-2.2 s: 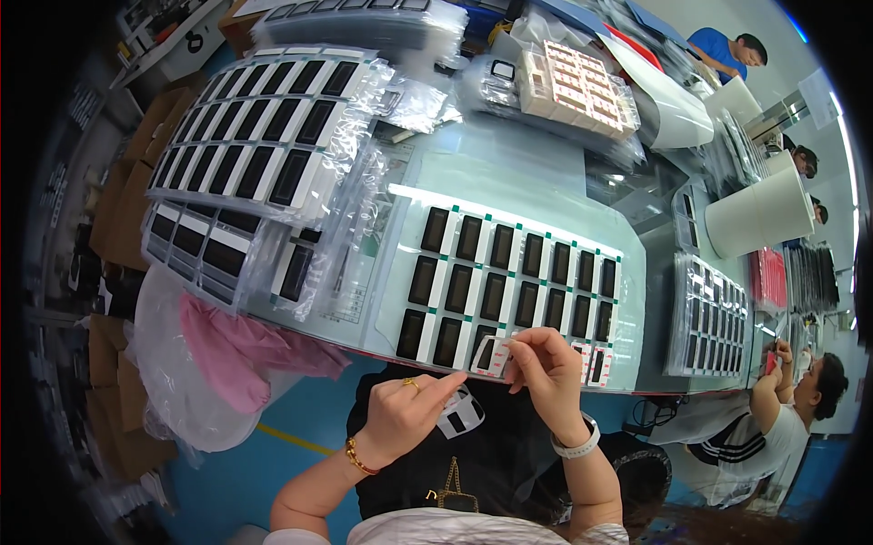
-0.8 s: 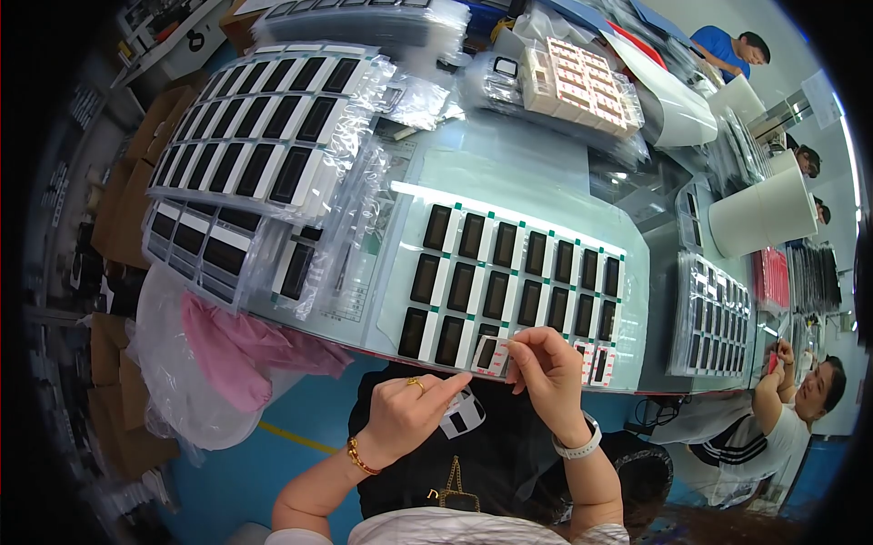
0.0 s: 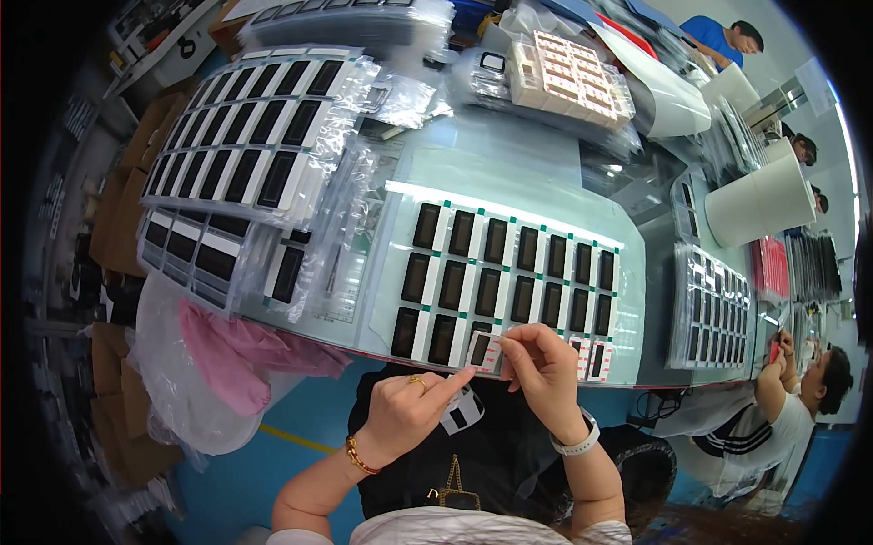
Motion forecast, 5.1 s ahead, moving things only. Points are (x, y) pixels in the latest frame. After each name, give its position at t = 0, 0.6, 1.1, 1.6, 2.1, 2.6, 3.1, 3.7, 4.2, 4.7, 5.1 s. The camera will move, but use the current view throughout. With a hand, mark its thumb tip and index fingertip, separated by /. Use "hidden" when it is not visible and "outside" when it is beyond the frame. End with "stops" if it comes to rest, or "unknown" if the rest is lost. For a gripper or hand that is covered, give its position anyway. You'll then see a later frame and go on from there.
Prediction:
red-printed adhesive frame: hidden hidden hidden hidden (458, 448) (461, 437) (462, 417) (457, 348) stops
white sticker backing sheet: (461, 410) (453, 425) (446, 440) (450, 453) (468, 473) (463, 457) (460, 430) (421, 428) (415, 415) stops
left hand: (447, 387)/(470, 367) (458, 391)/(470, 358) (461, 388)/(471, 343) (471, 412)/(479, 369) (467, 422)/(467, 376) (457, 429)/(457, 426) (448, 415)/(449, 413) (420, 388)/(408, 394) (425, 384)/(424, 369) (427, 384)/(435, 363) (432, 384)/(444, 366)
right hand: (505, 342)/(504, 339) (505, 338)/(509, 331) (518, 344)/(506, 317) (504, 411)/(491, 381) (473, 434)/(460, 418) (479, 428)/(476, 427) (476, 413)/(477, 407) (479, 336)/(479, 334) stops

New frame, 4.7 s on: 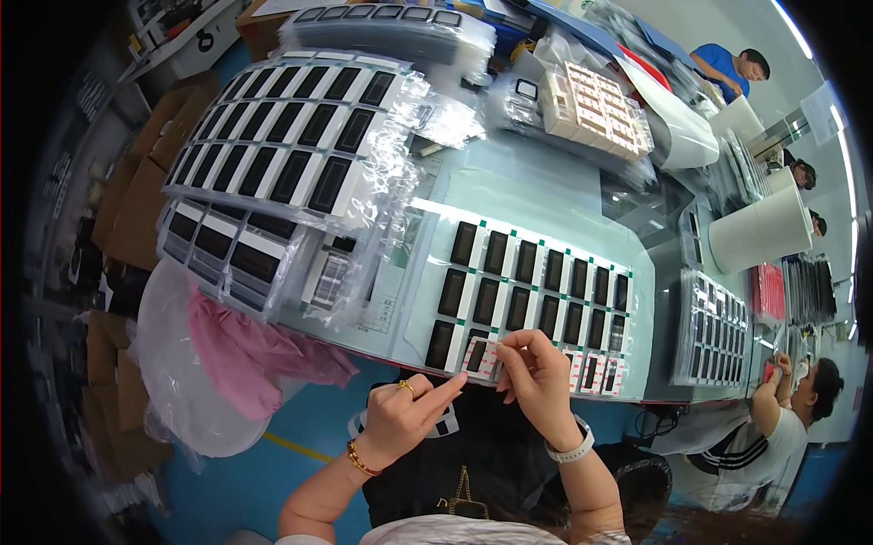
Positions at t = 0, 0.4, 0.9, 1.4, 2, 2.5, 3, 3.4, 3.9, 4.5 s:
clear sheet of black display panels: (533, 309) (533, 309) (533, 309) (533, 309) (533, 309) (533, 309) (533, 309) (517, 306) (516, 303) (552, 314)
red-printed adhesive frame: hidden hidden hidden hidden hidden hidden hidden (493, 355) (489, 349) (528, 361)
red-printed adhesive frame: (482, 358) (479, 359) (479, 355) (473, 355) hidden hidden hidden (455, 346) (456, 343) (497, 353)
white sticker backing sheet: (436, 421) (437, 424) (438, 421) (416, 425) (576, 454) (656, 455) (635, 518) hidden hidden hidden
left hand: (452, 395)/(463, 374) (457, 395)/(471, 378) (452, 389)/(465, 367) (450, 381)/(461, 344) (535, 400)/(539, 367) (588, 479)/(616, 463) (505, 424)/(527, 405) (397, 350)/(392, 301) (415, 308)/(412, 280) (453, 322)/(466, 292)
right hand: (501, 348)/(502, 347) (500, 349)/(500, 347) (498, 347)/(507, 338) (512, 341)/(509, 323) (468, 468)/(456, 429) (664, 470)/(665, 465) (649, 497)/(671, 489) (648, 366)/(646, 342) (625, 320)/(618, 329) (633, 210)/(638, 192)

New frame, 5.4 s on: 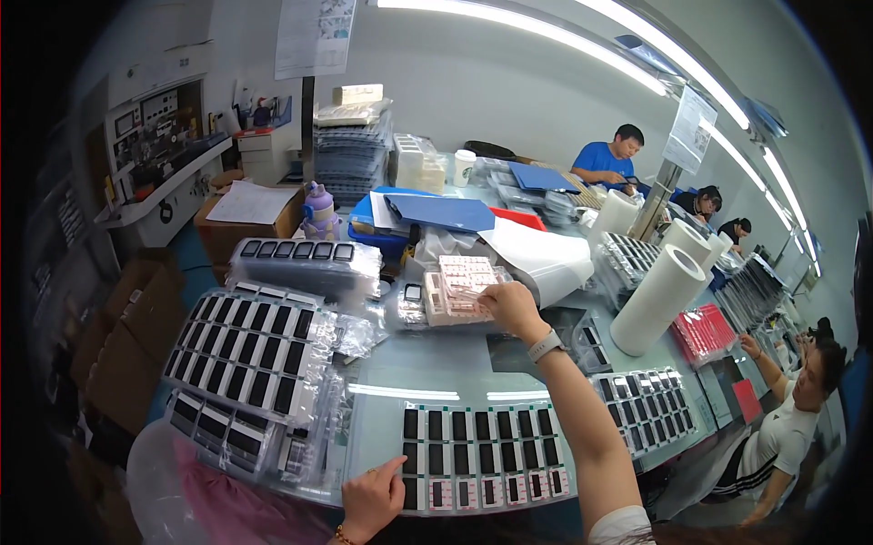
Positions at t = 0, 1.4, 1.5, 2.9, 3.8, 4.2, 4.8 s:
sheet of red-printed adhesive frames: (469, 282) outside outside outside outside (363, 544) (370, 541)
red-printed adhesive frame: hidden hidden hidden (447, 533) (423, 498) stops
left hand: (394, 476)/(402, 459) (461, 532)/(472, 525) (461, 536)/(470, 533) (411, 537)/(415, 531) (404, 529)/(405, 514) (404, 529)/(406, 511) (407, 528)/(414, 509)
right hand: (478, 301)/(484, 305) (513, 524)/(508, 524) (512, 529)/(505, 530) (465, 531)/(460, 527) (435, 486)/(435, 485) stops

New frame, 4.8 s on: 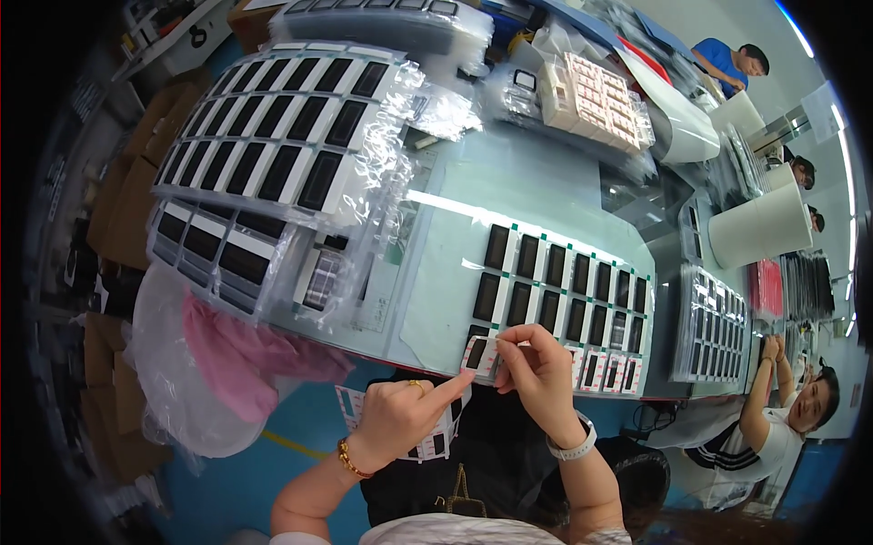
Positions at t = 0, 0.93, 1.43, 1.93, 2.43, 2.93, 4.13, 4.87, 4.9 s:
clear sheet of black display panels: (565, 313) (565, 313) (565, 313) (561, 316) (552, 324) (527, 356) stops
red-printed adhesive frame: hidden hidden hidden (538, 362) (521, 371) hidden hidden hidden hidden
red-printed adhesive frame: (512, 354) (512, 354) (512, 354) (509, 358) (493, 367) hidden hidden hidden hidden
sheet of red-printed adhesive frames: (406, 421) (412, 422) (407, 422) (411, 416) (408, 425) (358, 440) (547, 468) (552, 456) (553, 456)
red-printed adhesive frame: (482, 356) (480, 350) (478, 349) (470, 348) (451, 358) hidden hidden hidden hidden
red-printed adhesive frame: hidden hidden hidden hidden hidden hidden (583, 435) (612, 381) (613, 381)
left hand: (451, 395)/(468, 371) (456, 387)/(466, 350) (456, 372)/(468, 322) (442, 374)/(447, 362) (417, 378)/(417, 374) (380, 395)/(379, 390) (554, 436)/(554, 434) (569, 404)/(564, 403) (570, 404)/(564, 403)
right hand: (502, 344)/(500, 340) (496, 337)/(502, 332) (495, 385)/(493, 360) (533, 384)/(540, 381) (562, 396)/(535, 399) (509, 426)/(488, 438) (575, 446)/(584, 439) (620, 368)/(622, 367) (620, 369)/(623, 367)

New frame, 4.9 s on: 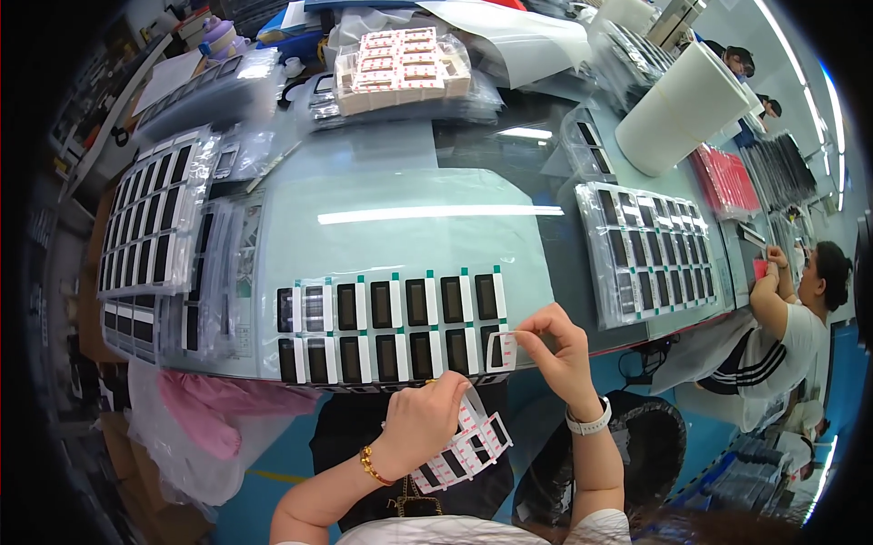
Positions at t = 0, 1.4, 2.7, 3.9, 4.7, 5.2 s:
sheet of red-printed adhesive frames: (460, 447) (459, 437) (442, 452) (482, 452) (432, 459) (433, 451)
red-printed adhesive frame: hidden hidden hidden (478, 441) (473, 354) (468, 354)
left hand: (464, 388)/(461, 387) (460, 403)/(486, 372) (470, 408)/(484, 364) (468, 451)/(466, 441) (448, 413)/(439, 403) (449, 408)/(446, 393)
right hand: (518, 334)/(521, 331) (513, 337)/(515, 334) (509, 331)/(514, 326) (485, 419)/(483, 415) (491, 338)/(493, 337) (485, 341)/(486, 338)

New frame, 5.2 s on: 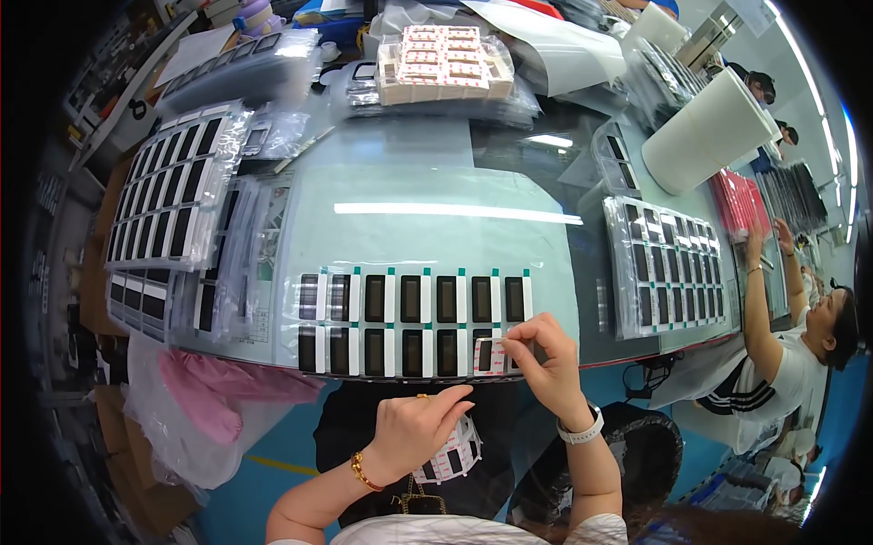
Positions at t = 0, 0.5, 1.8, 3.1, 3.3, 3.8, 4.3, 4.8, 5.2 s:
sheet of red-printed adhesive frames: (447, 450) (446, 442) (439, 458) (437, 459) (425, 439) (418, 437) (422, 415) (425, 415) (431, 420)
red-printed adhesive frame: hidden hidden hidden (460, 414) (468, 403) (459, 361) stops
left hand: (467, 407)/(465, 392) (461, 403)/(473, 376) (474, 393)/(476, 346) (430, 417)/(436, 417) (430, 420)/(427, 420) (433, 413)/(429, 403) (425, 405)/(441, 379) (419, 402)/(444, 376) (434, 404)/(453, 377)
right hand: (507, 343)/(509, 340) (507, 345)/(509, 341) (522, 348)/(506, 327) (461, 454)/(460, 448) (490, 391)/(492, 389) (474, 347)/(475, 348) stops

